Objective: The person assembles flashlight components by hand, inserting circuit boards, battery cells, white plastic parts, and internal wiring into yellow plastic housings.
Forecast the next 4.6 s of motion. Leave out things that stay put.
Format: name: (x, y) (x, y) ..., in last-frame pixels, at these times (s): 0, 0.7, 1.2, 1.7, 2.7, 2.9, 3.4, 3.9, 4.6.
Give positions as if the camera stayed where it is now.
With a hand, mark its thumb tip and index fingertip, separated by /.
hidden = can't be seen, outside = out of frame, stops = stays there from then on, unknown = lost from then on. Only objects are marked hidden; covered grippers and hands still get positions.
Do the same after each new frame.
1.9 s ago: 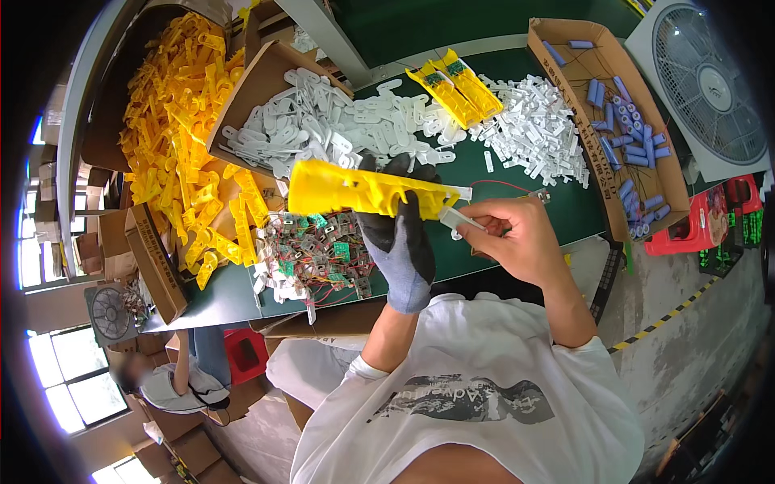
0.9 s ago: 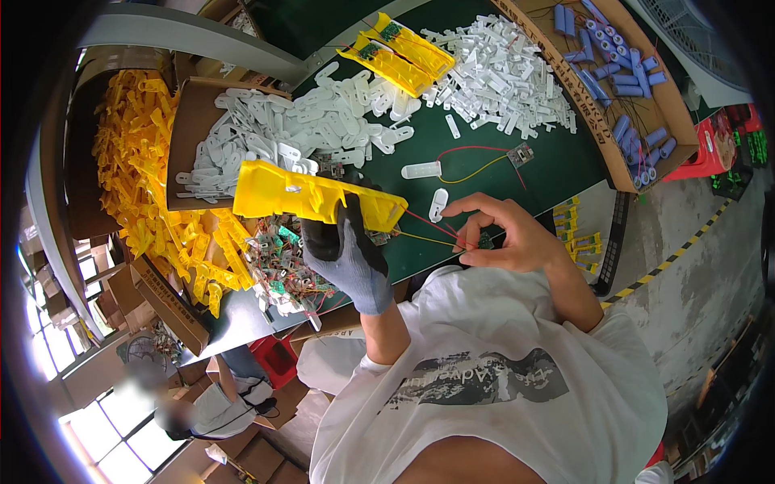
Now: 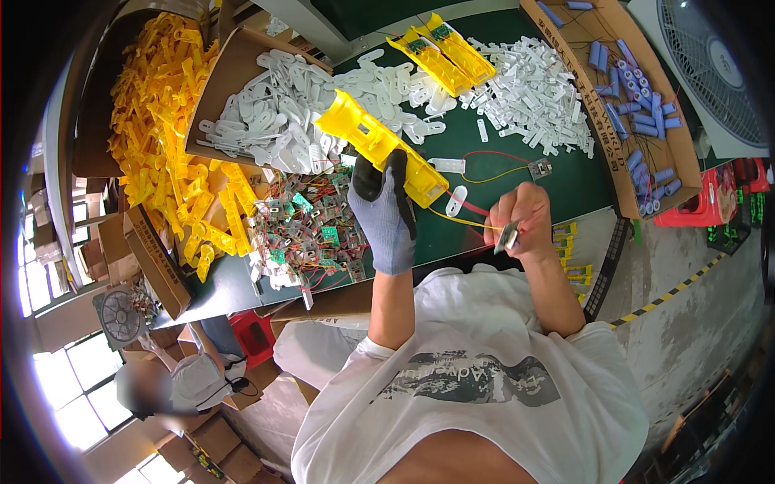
yellow plastic housing: (381, 148) (359, 135) (322, 157) (437, 148) (443, 157) (457, 168) (456, 181) (475, 182) (463, 186)
wired circuit board with LED strip: (507, 237) (504, 216) (506, 194) (495, 176) (476, 165) (477, 166) (475, 171) (478, 163) (462, 165)
left hand: (394, 154)/(388, 142) (366, 137)/(363, 127) (332, 163)/(303, 157) (445, 184)/(420, 135) (460, 184)/(462, 176) (457, 195)/(466, 180) (439, 183)/(443, 152) (465, 184)/(468, 154) (449, 174)/(452, 172)
right hand: (508, 258)/(515, 215) (530, 198)/(506, 200) (529, 196)/(510, 178) (501, 180)/(497, 187) (483, 173)/(493, 173) (479, 175)/(488, 174) (480, 172)/(486, 171) (485, 163)/(491, 163) (479, 170)/(485, 176)

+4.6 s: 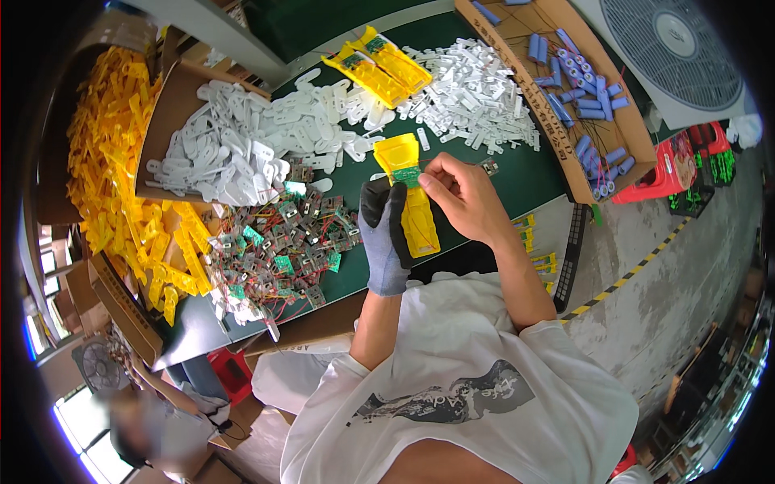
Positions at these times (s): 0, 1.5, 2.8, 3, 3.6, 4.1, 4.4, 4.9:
yellow plastic housing: (409, 197) (379, 236) (371, 227) (375, 223) (375, 202) (400, 201) (422, 205) (425, 206)
wired circuit board with LED strip: (406, 177) (365, 233) (360, 213) (367, 210) (389, 202) (408, 195) (419, 190) (423, 189)
white oval plastic piece: (403, 212) (403, 212) (403, 227) (409, 214) (433, 165) (425, 181) (430, 184) (427, 187)
left hand: (394, 187)/(397, 185) (367, 235)/(346, 215) (352, 212)/(338, 189) (360, 212)/(343, 189) (352, 185)/(345, 163) (386, 189)/(374, 173) (407, 199)/(402, 177) (415, 197)/(411, 183)
right hand: (423, 180)/(431, 184) (390, 175)/(394, 176) (406, 237)/(405, 219) (399, 236)/(402, 224) (417, 174)/(417, 183) (409, 196)/(417, 194) (426, 205)/(424, 178) (430, 206)/(423, 175)

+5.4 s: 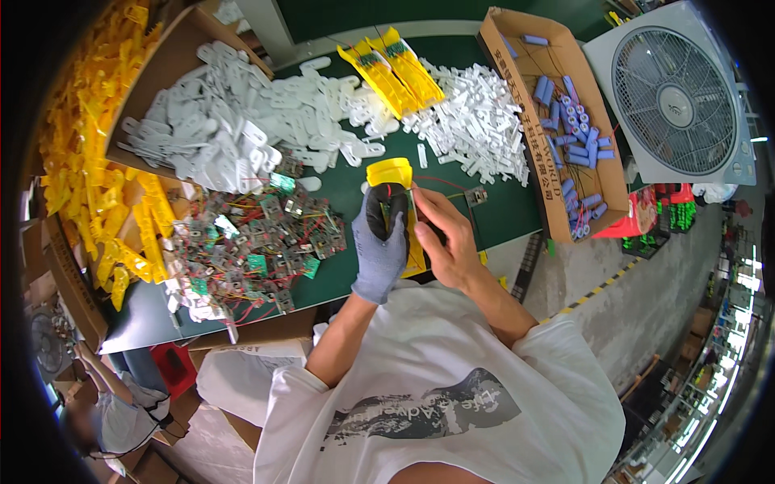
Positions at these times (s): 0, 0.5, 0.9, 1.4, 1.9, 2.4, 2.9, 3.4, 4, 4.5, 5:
yellow plastic housing: (402, 218) (390, 76) (401, 67) stops
yellow plastic housing: hidden hidden hidden (134, 240) (272, 233) (366, 248) (352, 216) (294, 185) (339, 189) (396, 202) (406, 214)
wired circuit board with LED strip: (397, 203) (392, 110) (388, 42) stops
wired circuit board with LED strip: (476, 195) (476, 195) (476, 195) (476, 195) (463, 206) (449, 217) (435, 229) (459, 233) (441, 186) (415, 187) (408, 196)
left hand: (402, 203)/(396, 184) (381, 49)/(356, 16) (160, 188)/(145, 200) (120, 218)/(116, 214) (297, 224)/(274, 216) (404, 245)/(378, 219) (383, 226)/(353, 193) (326, 200)/(267, 173) (361, 213)/(324, 164) (402, 188)/(401, 175) (374, 187)/(407, 183)
right hand: (424, 217)/(416, 187) (429, 206)/(423, 197) (428, 206)/(422, 198) (389, 207)/(392, 184) (392, 238)/(400, 241) (405, 234)/(411, 236) (408, 238)/(426, 236) (445, 245)/(452, 227) (454, 177)/(448, 171) (423, 177)/(415, 179) (424, 194)/(416, 185)

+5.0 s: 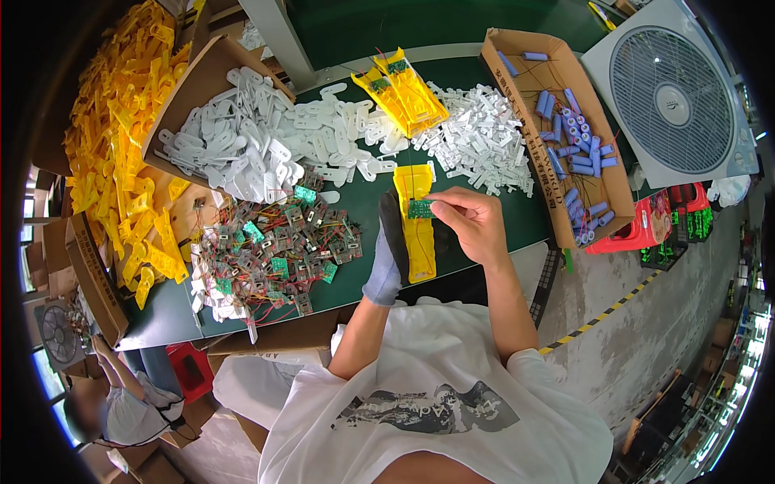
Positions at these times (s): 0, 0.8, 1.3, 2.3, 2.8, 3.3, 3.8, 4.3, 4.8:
yellow plastic housing: (418, 225) (418, 223) (416, 226) (419, 231) (423, 232) (404, 244) (404, 241) (412, 242) (415, 240)
wired circuit board with LED strip: (420, 209) (418, 202) (417, 207) (422, 209) (428, 214) (404, 228) (404, 224) (415, 225) (419, 226)
white oval plastic piece: hidden hidden hidden hidden hidden (382, 167) (427, 244) (437, 234) (423, 221)
left hand: (387, 200)/(419, 197) (410, 207)/(416, 193) (402, 207)/(409, 195) (410, 210)/(393, 182) (413, 219)/(414, 193) (389, 229)/(389, 217) (395, 222)/(396, 211) (408, 225)/(407, 212) (409, 230)/(406, 212)
right hand: (433, 206)/(426, 197) (433, 198)/(434, 198) (426, 206)/(430, 211) (434, 211)/(437, 216) (433, 213)/(437, 218) (387, 174)/(386, 160) (435, 236)/(430, 236) (433, 236)/(439, 229) (425, 236)/(417, 208)

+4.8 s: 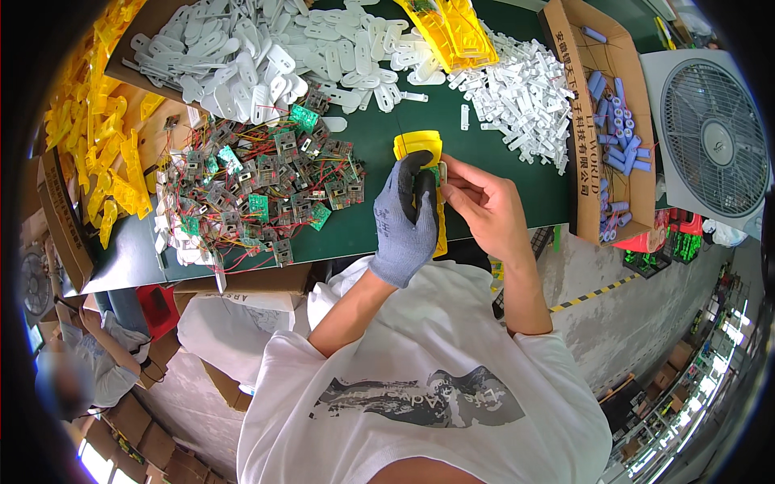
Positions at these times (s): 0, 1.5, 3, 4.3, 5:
yellow plastic housing: (430, 194) (432, 194) (502, 10) (501, 26) (501, 26)
yellow plastic housing: hidden hidden hidden (219, 264) (354, 145)
wired circuit board with LED strip: (432, 175) (436, 175) outside hidden hidden
wired circuit board with LED strip: (304, 117) (304, 117) (304, 117) (298, 116) (465, 92)
white oval plastic piece: (443, 173) (443, 175) outside hidden hidden
left hand: (425, 180)/(425, 158) (426, 184)/(432, 169) (313, 209)/(277, 153) (261, 278)/(228, 234) (379, 195)/(380, 129)
right hand: (443, 190)/(439, 156) (445, 189)/(442, 163) (490, 42)/(518, 13) (304, 127)/(308, 104) (434, 104)/(465, 75)

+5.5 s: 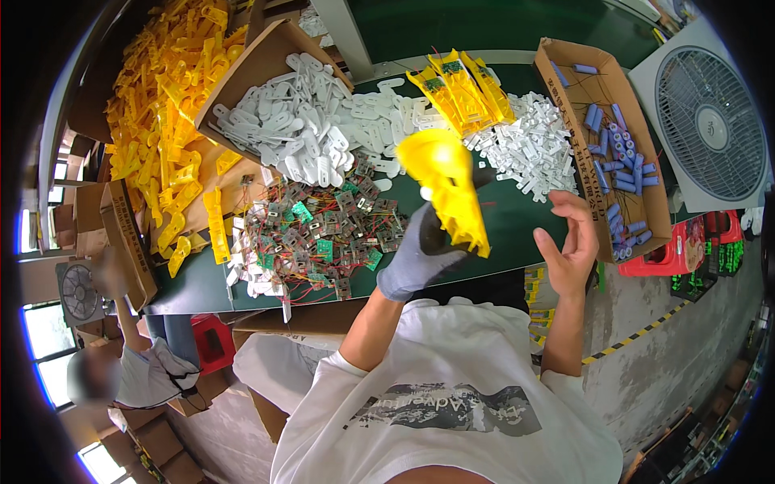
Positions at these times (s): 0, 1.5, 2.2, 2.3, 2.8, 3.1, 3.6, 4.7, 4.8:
yellow plastic housing: (448, 191) (365, 188) (360, 189) (386, 185) (393, 175) (383, 146) (383, 147) (452, 214) (453, 215)
wired circuit board with LED strip: hidden (505, 250) hidden hidden hidden (522, 225) (524, 220) (454, 198) (454, 199)
left hand: (471, 256)/(464, 197) (417, 210)/(392, 189) (400, 216)/(396, 195) (413, 209)/(428, 196) (415, 192)/(403, 176) (414, 163)/(393, 143) (404, 180)/(361, 138) (452, 219)/(450, 192) (453, 220)/(451, 194)
right hand: (527, 236)/(543, 214) (472, 239)/(485, 229) (437, 238)/(442, 214) (441, 213)/(454, 183) (440, 211)/(445, 200) (489, 226)/(493, 220) (514, 209)/(506, 210) (467, 199)/(465, 192) (466, 200)/(465, 193)

